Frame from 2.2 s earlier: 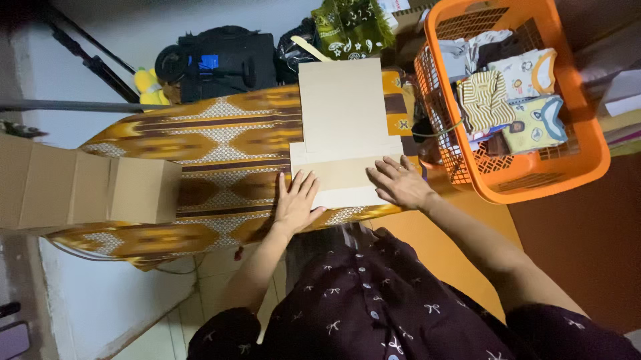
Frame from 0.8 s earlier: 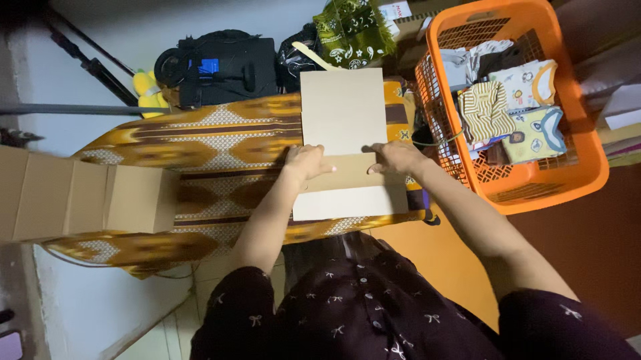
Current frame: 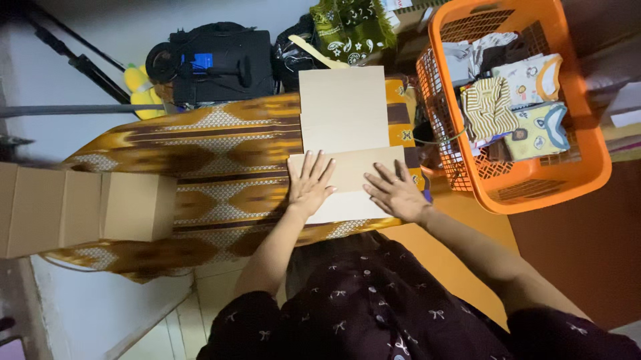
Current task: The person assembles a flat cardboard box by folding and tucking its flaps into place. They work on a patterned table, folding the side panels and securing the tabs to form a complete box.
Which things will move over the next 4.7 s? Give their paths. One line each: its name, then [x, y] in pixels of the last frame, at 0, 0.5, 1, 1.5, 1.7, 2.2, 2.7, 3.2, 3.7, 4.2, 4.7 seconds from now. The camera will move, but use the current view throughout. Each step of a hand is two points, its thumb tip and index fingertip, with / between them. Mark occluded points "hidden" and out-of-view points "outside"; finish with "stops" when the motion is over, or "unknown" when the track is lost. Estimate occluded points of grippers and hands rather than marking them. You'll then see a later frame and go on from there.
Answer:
flat cardboard box blank with flaps: [349, 171] [340, 173] [310, 178] [329, 187] [339, 164] [341, 178] [332, 177] [321, 164] [321, 162] [322, 164] [324, 167]
left hand: [336, 187]/[333, 159] [329, 200]/[314, 188] [274, 192]/[304, 175] [263, 174]/[294, 165] [223, 155]/[248, 144] [310, 213]/[328, 198] [308, 228]/[308, 205] [309, 190]/[282, 165] [319, 195]/[297, 170] [301, 178]/[268, 160] [298, 170]/[292, 157]
right hand: [374, 201]/[363, 186] [370, 184]/[366, 150] [332, 248]/[330, 228] [383, 166]/[386, 154] [391, 168]/[395, 161] [362, 231]/[367, 209] [376, 198]/[364, 189] [349, 182]/[370, 146] [341, 215]/[332, 191] [361, 180]/[354, 167] [345, 160]/[338, 143]

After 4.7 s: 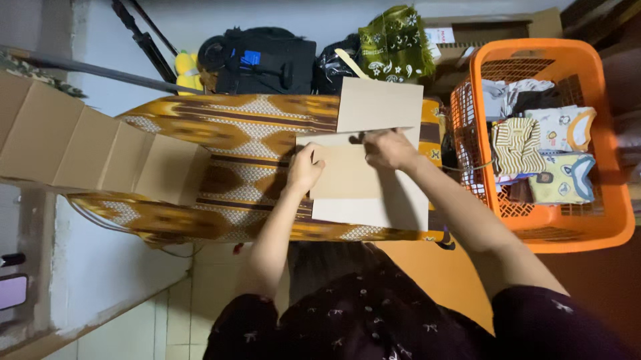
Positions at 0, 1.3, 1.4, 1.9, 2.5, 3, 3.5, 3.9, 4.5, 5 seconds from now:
flat cardboard box blank with flaps: [349, 165] [352, 161] [352, 157] [351, 161] [353, 167] [367, 169] [380, 175] [381, 180] [385, 174] [385, 175]
left hand: [323, 163]/[320, 150] [338, 233]/[353, 212] [349, 243]/[350, 213] [326, 232]/[320, 207] [318, 176]/[302, 146] [313, 177]/[311, 168] [305, 206]/[306, 185] [316, 198]/[308, 197] [323, 198]/[309, 179] [325, 200]/[319, 178]
right hand: [370, 162]/[367, 145] [366, 220]/[357, 206] [367, 226]/[354, 214] [395, 223]/[386, 207] [388, 220]/[375, 216] [399, 211]/[394, 182] [337, 208]/[335, 202] [335, 196]/[345, 193] [333, 201]/[345, 191] [342, 220]/[351, 192]

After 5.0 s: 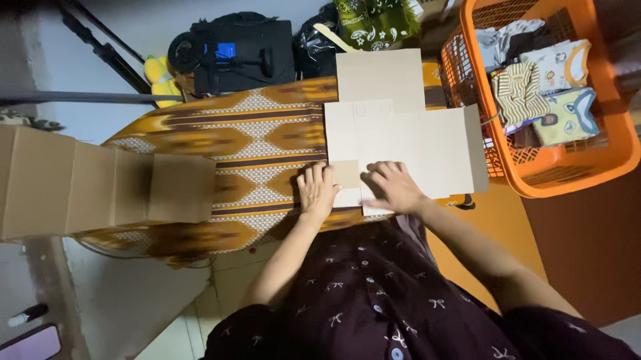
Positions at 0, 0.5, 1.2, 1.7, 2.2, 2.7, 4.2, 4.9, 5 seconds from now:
flat cardboard box blank with flaps: [399, 152] [390, 150] [392, 147] [392, 147] [393, 149] [361, 146] [348, 145] stops
left hand: [340, 188]/[330, 167] [350, 199]/[350, 180] [361, 185]/[351, 171] [363, 186]/[336, 160] [325, 171]/[300, 151] [293, 172]/[291, 175] [366, 180]/[367, 175] [367, 174]/[362, 169] [357, 177]/[353, 168]
right hand: [363, 206]/[366, 175] [385, 192]/[384, 181] [370, 184]/[389, 173] [382, 186]/[400, 167] [394, 202]/[400, 176] [358, 190]/[368, 169] [368, 183]/[378, 179] [367, 189]/[375, 180] [366, 182]/[375, 176]

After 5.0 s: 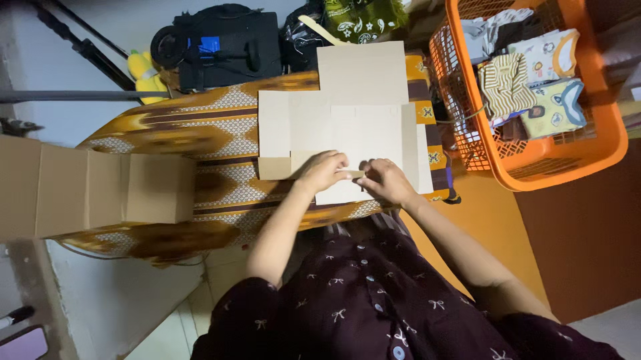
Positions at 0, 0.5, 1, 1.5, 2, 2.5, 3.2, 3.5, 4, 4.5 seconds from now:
left hand: [350, 176]/[346, 166] [341, 177]/[334, 164] [344, 181]/[325, 152] [363, 195]/[368, 176] [379, 174]/[370, 170] [384, 171]/[368, 158] [391, 179]/[363, 153] [389, 181]/[360, 147] [390, 179]/[370, 146] [384, 178]/[381, 156]
right hand: [359, 180]/[368, 174] [357, 176]/[371, 172] [363, 181]/[379, 171] [399, 196]/[402, 174] [408, 174]/[412, 164] [407, 171]/[416, 162] [399, 176]/[423, 153] [399, 178]/[426, 149] [414, 176]/[437, 153] [414, 147]/[424, 148]

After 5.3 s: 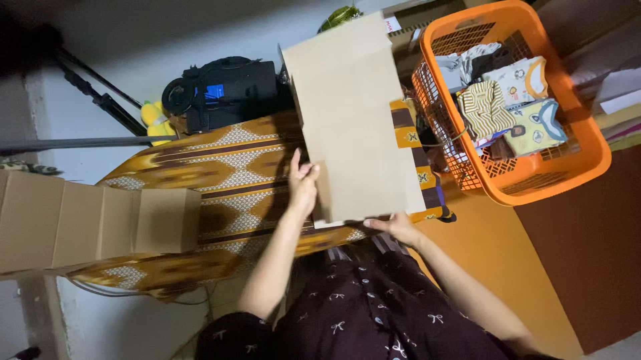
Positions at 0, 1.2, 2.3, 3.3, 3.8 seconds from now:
flat cardboard box blank with flaps: [353, 125] [317, 177] [312, 187] [307, 188] [307, 190]
left hand: [317, 166]/[301, 150] [275, 161]/[290, 150] [363, 189]/[350, 180] [361, 194]/[352, 185] [330, 237]/[325, 195]
right hand: [366, 224]/[367, 208] [400, 203]/[386, 181] [376, 179]/[390, 176] [380, 186]/[394, 175] [353, 229]/[343, 200]

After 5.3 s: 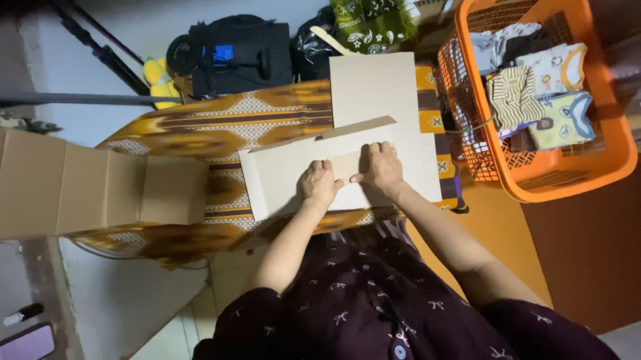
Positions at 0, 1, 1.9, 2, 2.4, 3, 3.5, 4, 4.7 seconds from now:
flat cardboard box blank with flaps: [320, 168] [310, 165] [376, 153] stops
left hand: [344, 183]/[326, 163] [255, 178]/[222, 174] [326, 162]/[319, 144] [349, 183]/[345, 165] [362, 181]/[347, 166] [360, 184]/[346, 163] [314, 195]/[317, 184] [315, 202]/[314, 179] [322, 177]/[318, 178]
right hand: [353, 182]/[376, 154] [359, 184]/[355, 171] [379, 187]/[377, 182] [378, 182]/[377, 175] [374, 174]/[388, 165] [381, 179]/[396, 163] [348, 199]/[355, 179] [345, 198]/[346, 174] [349, 181]/[357, 177]

